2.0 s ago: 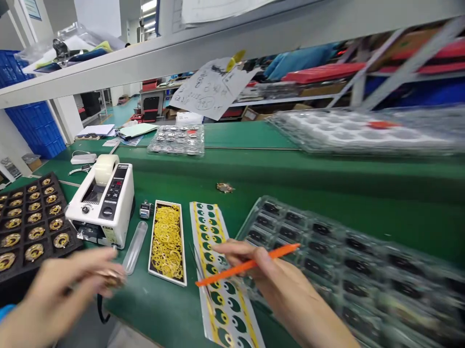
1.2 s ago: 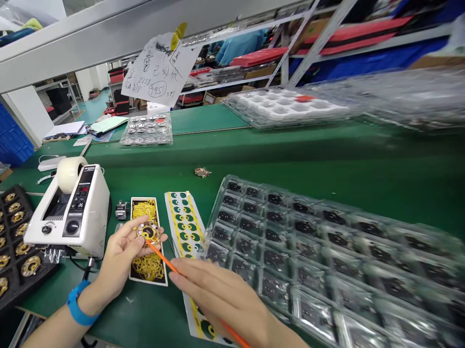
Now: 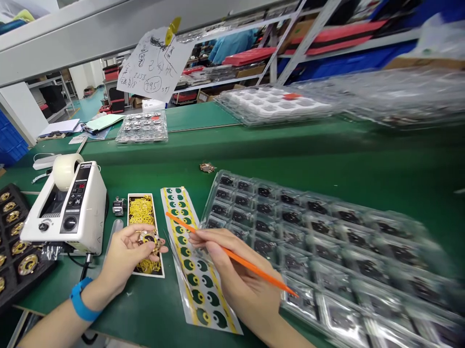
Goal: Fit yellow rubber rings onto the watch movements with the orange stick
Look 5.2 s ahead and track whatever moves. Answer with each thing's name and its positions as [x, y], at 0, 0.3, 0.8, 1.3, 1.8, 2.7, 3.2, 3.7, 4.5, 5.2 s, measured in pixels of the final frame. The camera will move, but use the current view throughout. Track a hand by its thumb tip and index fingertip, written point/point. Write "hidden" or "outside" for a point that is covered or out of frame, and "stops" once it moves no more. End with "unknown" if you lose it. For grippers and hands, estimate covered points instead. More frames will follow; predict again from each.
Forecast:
orange stick: [231, 254] [231, 251] [178, 261] [184, 248] [171, 248] [230, 237] [309, 186] [261, 200] [195, 242] [181, 249]
rose-gold watch case with movement: [149, 243] [149, 250] [153, 246] [157, 246] [130, 219] [137, 226] [137, 225] [148, 235] [163, 242] [159, 243]
small dark gray piece: hidden hidden hidden hidden hidden hidden hidden [233, 196] [163, 243] [159, 243]
left hand: [162, 243]/[155, 231] [162, 252]/[156, 242] [163, 257]/[160, 233] [161, 259]/[164, 230] [140, 231]/[131, 208] [148, 233]/[138, 213] [150, 233]/[139, 213] [156, 245]/[152, 223] [169, 254]/[166, 229] [169, 248]/[162, 233]
right hand: [206, 244]/[192, 238] [212, 241]/[193, 239] [167, 247]/[162, 250] [170, 248]/[168, 255] [161, 251]/[160, 256] [227, 239]/[214, 236] [271, 180]/[274, 195] [236, 197]/[232, 205] [171, 236]/[169, 246] [169, 239]/[166, 245]

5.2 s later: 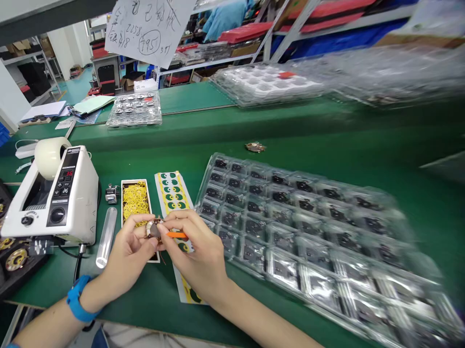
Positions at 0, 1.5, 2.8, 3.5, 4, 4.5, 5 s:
orange stick: [177, 235] [179, 250] [190, 227] [180, 230] [176, 226] [191, 258] [184, 252]
left hand: [165, 236]/[157, 220] [161, 233]/[151, 217] [164, 238]/[158, 219] [164, 234]/[156, 222] [160, 231]/[154, 227] [161, 233]/[148, 232] [163, 236]/[157, 228]
right hand: [164, 225]/[161, 232] [161, 236]/[157, 241] [164, 224]/[161, 234] [161, 225]/[160, 235] [157, 225]/[161, 236] [166, 239]/[154, 239] [163, 238]/[152, 236]

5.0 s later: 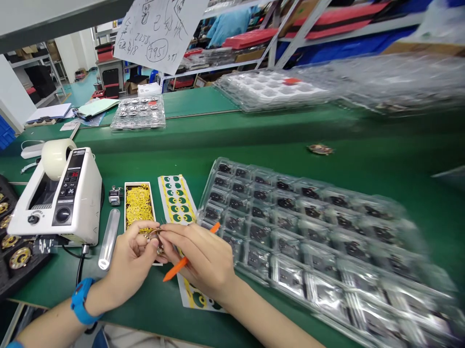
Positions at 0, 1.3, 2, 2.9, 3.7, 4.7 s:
rose-gold watch case with movement: [153, 238] [156, 245] [155, 240] [156, 234] [148, 225] [163, 240]
left hand: [168, 239]/[161, 230] [165, 241]/[152, 240] [171, 241]/[158, 244] [167, 234]/[154, 243] [143, 228]/[155, 222] [56, 250]/[58, 268]
right hand: [167, 240]/[156, 237] [165, 238]/[162, 248] [166, 237]/[177, 257] [159, 239]/[175, 252] [158, 225]/[163, 241] [173, 242]/[171, 250]

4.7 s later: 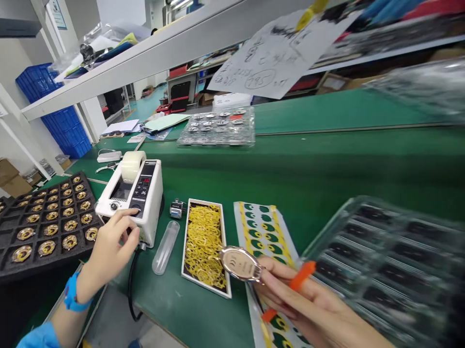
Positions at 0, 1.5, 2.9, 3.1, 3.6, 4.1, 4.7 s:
orange stick: [291, 288] [291, 280] [287, 281] [286, 283] [283, 282] [303, 281] [324, 195]
rose-gold watch case with movement: [240, 264] [259, 261] [247, 266] [242, 271] [240, 274] [259, 277] [362, 177]
left hand: [133, 229]/[132, 242] [239, 266]/[216, 274] [254, 283]/[263, 270] [267, 310]/[274, 281] [266, 321]/[270, 288] [270, 347]/[269, 255] [234, 265]/[238, 274]
right hand: [258, 269]/[250, 281] [267, 267]/[263, 291] [258, 270]/[256, 290] [256, 276]/[239, 286] [258, 280]/[249, 293] [268, 270]/[269, 288] [288, 187]/[291, 213]

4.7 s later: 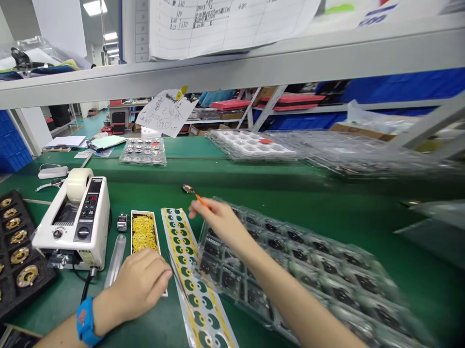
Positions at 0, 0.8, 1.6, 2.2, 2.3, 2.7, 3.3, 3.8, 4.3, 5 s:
orange stick: [203, 202] [232, 266] hidden hidden hidden [222, 273] [214, 299] [195, 298] [241, 263] [185, 271]
rose-gold watch case with movement: hidden hidden hidden [14, 223] [113, 288] [156, 241] [160, 249] [161, 253] [156, 266] [164, 268]
left hand: [167, 269]/[171, 276] outside outside outside/[11, 218] [95, 263]/[110, 249] [157, 243]/[158, 227] [161, 250]/[161, 234] [168, 253]/[166, 240] [172, 269]/[165, 260] [167, 281]/[175, 255]
right hand: [188, 199]/[191, 216] [220, 247]/[209, 261] unknown

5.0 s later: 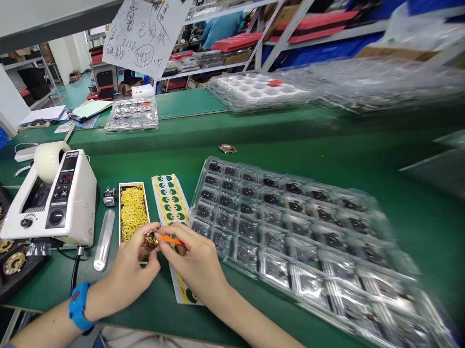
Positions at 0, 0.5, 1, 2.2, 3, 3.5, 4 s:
orange stick: [171, 240] [198, 231] [151, 272] [176, 238] [192, 223] [186, 226] [181, 228]
rose-gold watch case with movement: [150, 240] [131, 219] [120, 213] [144, 225] [147, 229] [157, 234] [156, 234]
left hand: [153, 252]/[161, 225] [138, 231]/[136, 209] [132, 218]/[120, 200] [160, 242]/[155, 239] [157, 236]/[158, 224] [163, 245]/[164, 218] [161, 243]/[163, 222]
right hand: [163, 235]/[156, 239] [162, 235]/[171, 247] [158, 266]/[152, 269] [168, 223]/[150, 225] [165, 224]/[169, 238] [163, 230]/[164, 240] [161, 229]/[164, 242]

